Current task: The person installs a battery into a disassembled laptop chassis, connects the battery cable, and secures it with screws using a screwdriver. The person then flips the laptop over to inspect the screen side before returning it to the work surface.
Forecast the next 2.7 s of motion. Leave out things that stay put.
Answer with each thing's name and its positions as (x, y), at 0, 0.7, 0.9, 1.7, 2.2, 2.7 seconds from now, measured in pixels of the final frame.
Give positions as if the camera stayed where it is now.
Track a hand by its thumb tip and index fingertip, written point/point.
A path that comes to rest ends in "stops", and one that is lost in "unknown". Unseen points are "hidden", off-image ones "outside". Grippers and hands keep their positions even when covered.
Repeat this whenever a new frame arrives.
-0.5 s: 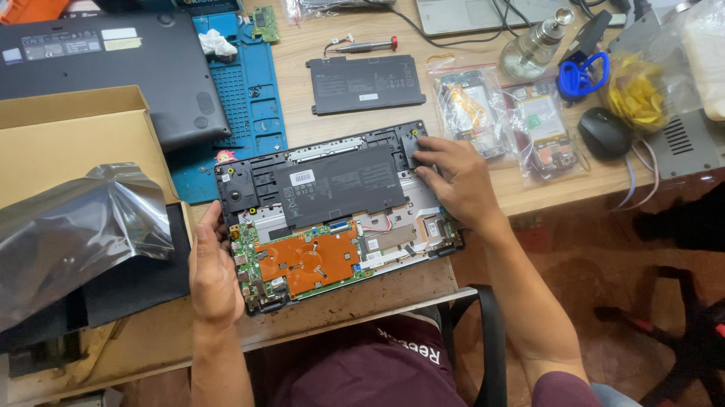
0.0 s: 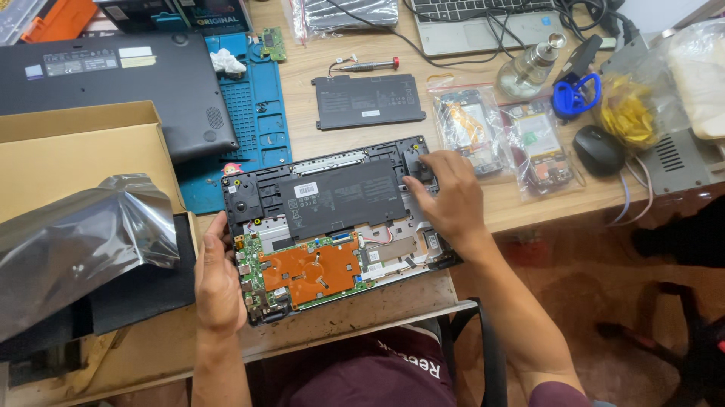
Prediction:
left hand: (209, 235)/(223, 205) (206, 232)/(219, 203) (202, 234)/(216, 205) (195, 233)/(214, 205) (201, 237)/(215, 212) (196, 244)/(209, 211)
right hand: (406, 178)/(419, 160) (406, 166)/(422, 147) (406, 167)/(424, 148) (416, 160)/(435, 126) (422, 145)/(422, 142) (418, 152)/(423, 144)

